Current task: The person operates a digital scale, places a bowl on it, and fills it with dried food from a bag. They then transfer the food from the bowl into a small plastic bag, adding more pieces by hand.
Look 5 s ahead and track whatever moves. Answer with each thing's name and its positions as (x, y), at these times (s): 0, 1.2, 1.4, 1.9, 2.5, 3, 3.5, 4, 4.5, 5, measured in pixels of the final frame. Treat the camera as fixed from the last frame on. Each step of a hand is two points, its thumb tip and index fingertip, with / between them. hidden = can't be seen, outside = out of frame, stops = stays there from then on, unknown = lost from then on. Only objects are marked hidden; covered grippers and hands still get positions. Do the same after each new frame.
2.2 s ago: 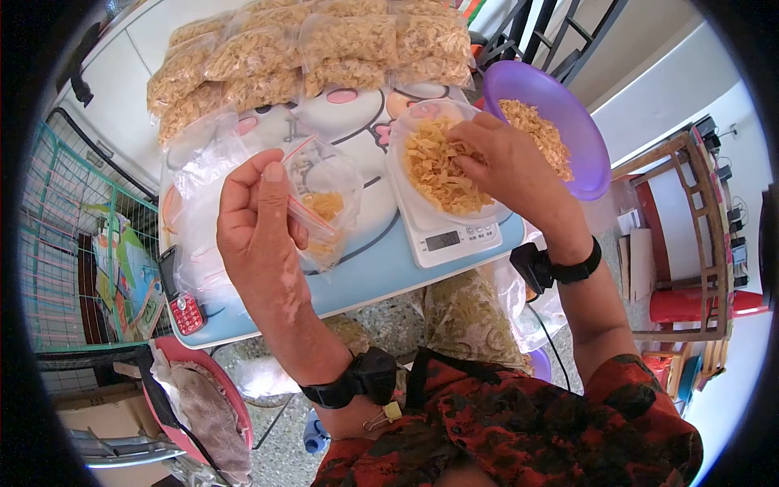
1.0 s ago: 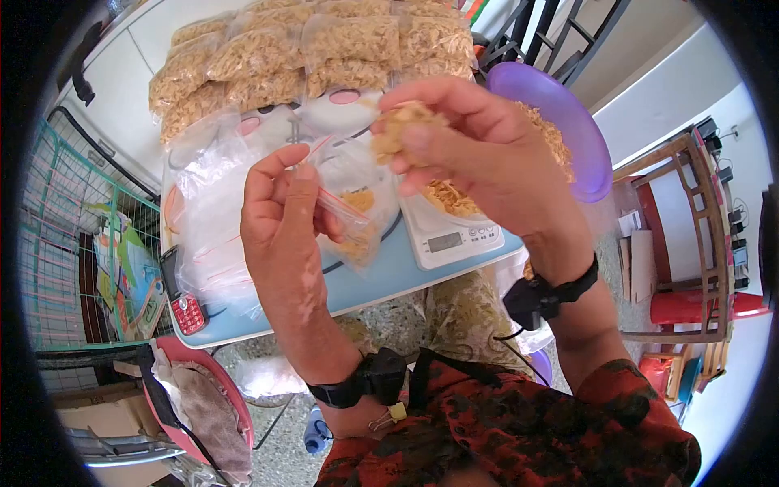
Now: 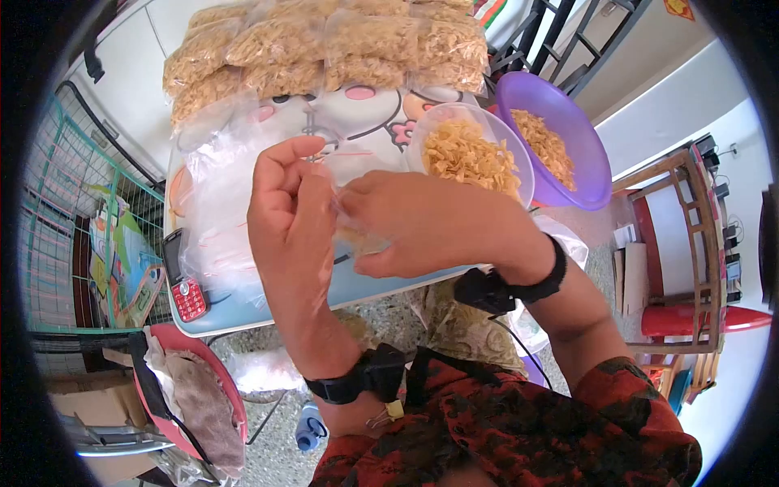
small clear zip bag with red seal: (353, 213) (355, 179) (353, 179) (352, 181) (348, 183) (349, 183) (348, 182) (349, 181) (355, 182) (344, 205)
handful of yellow dried food strips: hidden hidden hidden (446, 145) (501, 134) (501, 155) (497, 146) (529, 114) (424, 117) (346, 176)
left hand: (322, 165)/(317, 143) (316, 148)/(309, 133) (318, 147)/(310, 133) (313, 149)/(308, 134) (307, 150)/(302, 137) (307, 148)/(304, 137) (306, 150)/(302, 136) (315, 150)/(304, 135) (324, 151)/(312, 132) (309, 161)/(306, 137)
right hand: (365, 256)/(358, 219) (465, 146)/(459, 114) (449, 151)/(448, 121) (445, 149)/(438, 132) (502, 137)/(498, 123) (498, 174)/(498, 136) (505, 156)/(498, 140) (551, 120)/(531, 101) (438, 130)/(421, 94) (365, 177)/(348, 159)

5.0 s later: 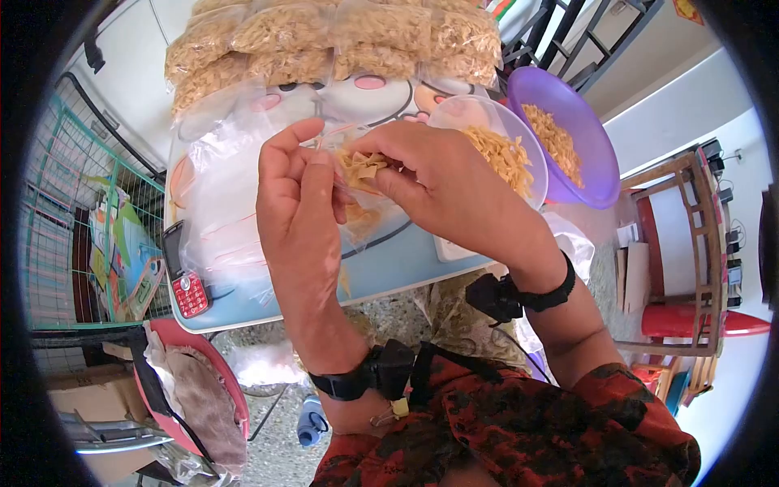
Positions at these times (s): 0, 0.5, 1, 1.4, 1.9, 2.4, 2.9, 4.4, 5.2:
small clear zip bag with red seal: (359, 198) (335, 199) (327, 195) (331, 191) (332, 197) (336, 200) (335, 202) (342, 206) (351, 172)
handful of yellow dried food strips: (362, 168) (343, 182) (329, 177) (331, 179) hidden hidden hidden hidden hidden
left hand: (323, 152)/(319, 126) (299, 159)/(293, 135) (273, 166)/(268, 144) (277, 165)/(270, 145) (290, 160)/(286, 144) (291, 165)/(289, 143) (301, 165)/(297, 141) (253, 151)/(227, 139) (307, 154)/(312, 138)
right hand: (382, 170)/(364, 150) (361, 177)/(346, 167) (384, 279)/(362, 265) (373, 321)/(365, 310) (377, 207)/(357, 183) (380, 172)/(372, 150) (362, 180)/(358, 170) (351, 150)/(358, 141) (392, 148)/(408, 134)

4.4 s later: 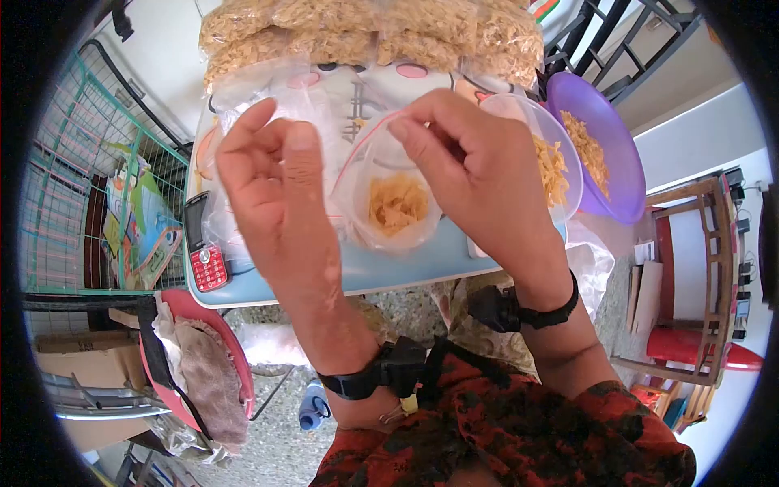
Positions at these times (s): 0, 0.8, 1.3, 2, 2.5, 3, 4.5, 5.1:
small clear zip bag with red seal: (389, 189) (403, 155) (408, 156) (437, 154) stops
handful of yellow dried food strips: hidden hidden hidden (535, 170) (548, 158) (539, 145) (570, 132) (549, 150)
left hand: (303, 121)/(273, 107) (358, 132)/(364, 116) (361, 124)/(360, 123) (395, 119)/(392, 118) (384, 122)/(382, 117) (383, 117)/(382, 114) (382, 115)/(381, 111) (391, 113)/(388, 109)
right hand: (406, 132)/(413, 125) (447, 136)/(462, 124) (561, 106)/(556, 102) (538, 190)/(526, 145) (552, 165)/(550, 147) (547, 151)/(549, 126) (580, 137)/(570, 125) (550, 162)/(549, 131)

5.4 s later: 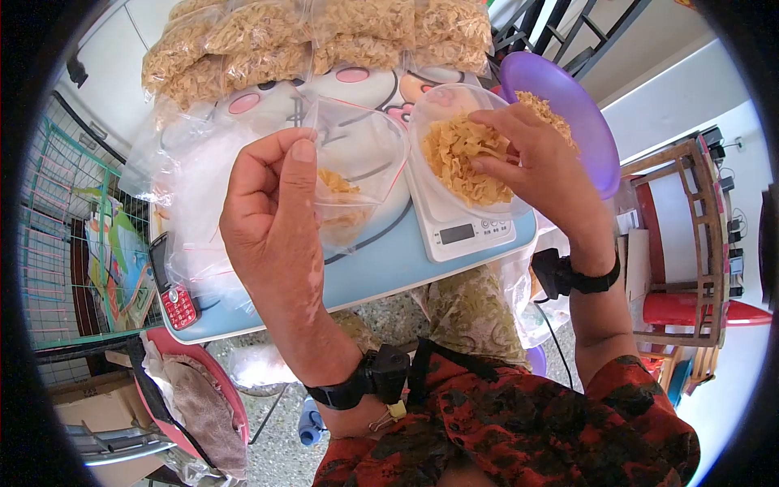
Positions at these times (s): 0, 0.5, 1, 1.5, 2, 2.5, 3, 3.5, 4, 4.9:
small clear zip bag with red seal: (355, 174) (355, 174) (364, 173) (355, 190) (342, 193) (348, 203) (335, 184) (343, 181) (335, 184) (342, 181)
handful of yellow dried food strips: (484, 144) (515, 111) (517, 105) (357, 159) (333, 170) (330, 171) (327, 172) (335, 169) (328, 172) (333, 169)
handful of yellow dried food strips: hidden hidden hidden hidden hidden hidden hidden (497, 151) (524, 121) (473, 144)
left hand: (297, 139)/(300, 133) (297, 138)/(300, 135) (312, 137)/(317, 133) (314, 138)/(323, 137) (295, 143)/(307, 144) (304, 136)/(317, 138) (269, 140)/(282, 133) (282, 132)/(292, 128) (272, 137)/(285, 133) (281, 136)/(293, 133)
right hand: (489, 158)/(482, 119) (530, 108)/(514, 101) (534, 105)/(509, 97) (386, 150)/(369, 134) (365, 163)/(349, 132) (391, 194)/(353, 188) (511, 156)/(504, 130) (497, 161)/(492, 131) (532, 117)/(529, 107) (474, 156)/(467, 126)

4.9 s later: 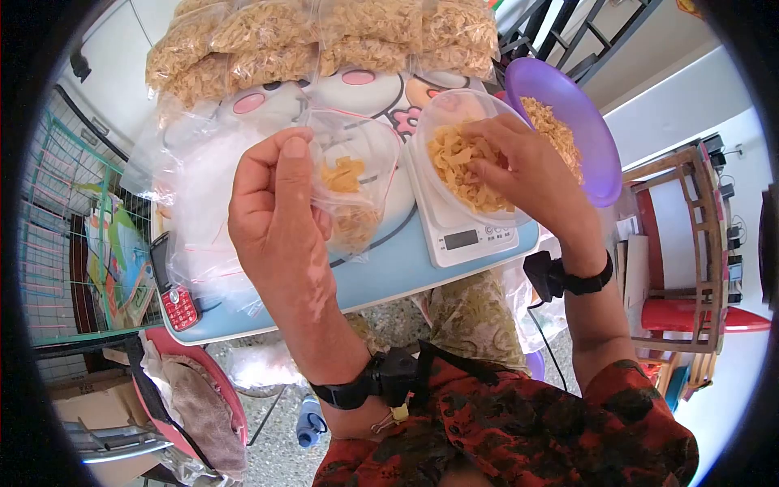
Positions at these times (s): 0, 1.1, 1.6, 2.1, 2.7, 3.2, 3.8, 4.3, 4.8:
small clear zip bag with red seal: (352, 186) (353, 186) (348, 186) (354, 186) (355, 197) (342, 202) (337, 204) (341, 206) (326, 217)
handful of yellow dried food strips: (480, 151) (479, 171) (522, 125) (531, 105) (338, 152) (342, 174) (331, 185) (329, 192) (327, 201)
left hand: (291, 139)/(302, 136) (292, 135)/(303, 132) (285, 141)/(296, 140) (294, 137)/(305, 134) (297, 138)/(310, 139) (290, 147)/(301, 147) (289, 143)/(298, 145) (309, 156)/(318, 155) (284, 157)/(301, 155)
right hand: (480, 163)/(474, 132) (488, 182)/(479, 156) (532, 117)/(524, 113) (549, 105)/(534, 96) (375, 149)/(359, 136) (366, 169)/(358, 158) (363, 196)/(357, 167) (362, 251)/(353, 220) (360, 252)/(362, 229)

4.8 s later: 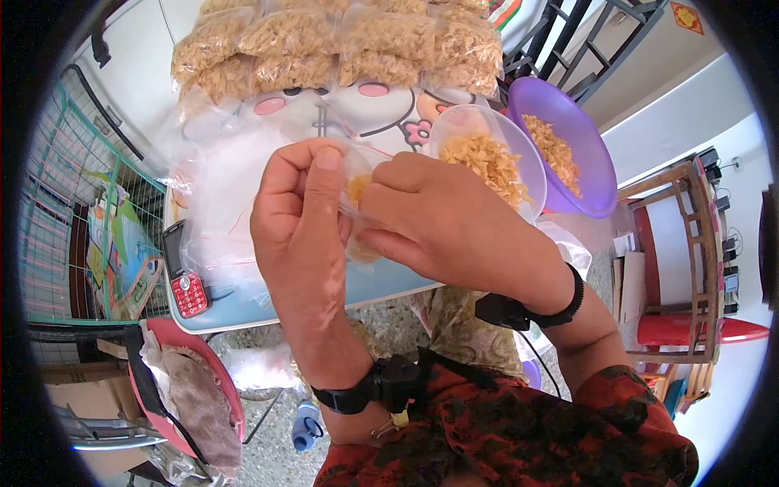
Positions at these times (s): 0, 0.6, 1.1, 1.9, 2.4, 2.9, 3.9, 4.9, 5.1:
small clear zip bag with red seal: (357, 201) (372, 210) (393, 204) (407, 172) stops
handful of yellow dried food strips: (358, 187) (376, 194) (390, 199) hidden hidden hidden hidden hidden hidden
handful of yellow dried food strips: hidden hidden hidden hidden (462, 159) (533, 136) (527, 144) (510, 153) (504, 158)
left hand: (325, 145)/(336, 147) (356, 162)/(363, 166) (354, 154)/(360, 155) (357, 125)/(357, 126) (355, 124)/(358, 127) unknown
right hand: (380, 238)/(385, 216) (382, 227)/(393, 214) (435, 227)/(433, 205) (495, 164)/(489, 134) (462, 166)/(459, 146) (529, 148)/(522, 129) (516, 149)/(512, 137) (506, 161)/(499, 145) (504, 171)/(497, 146)

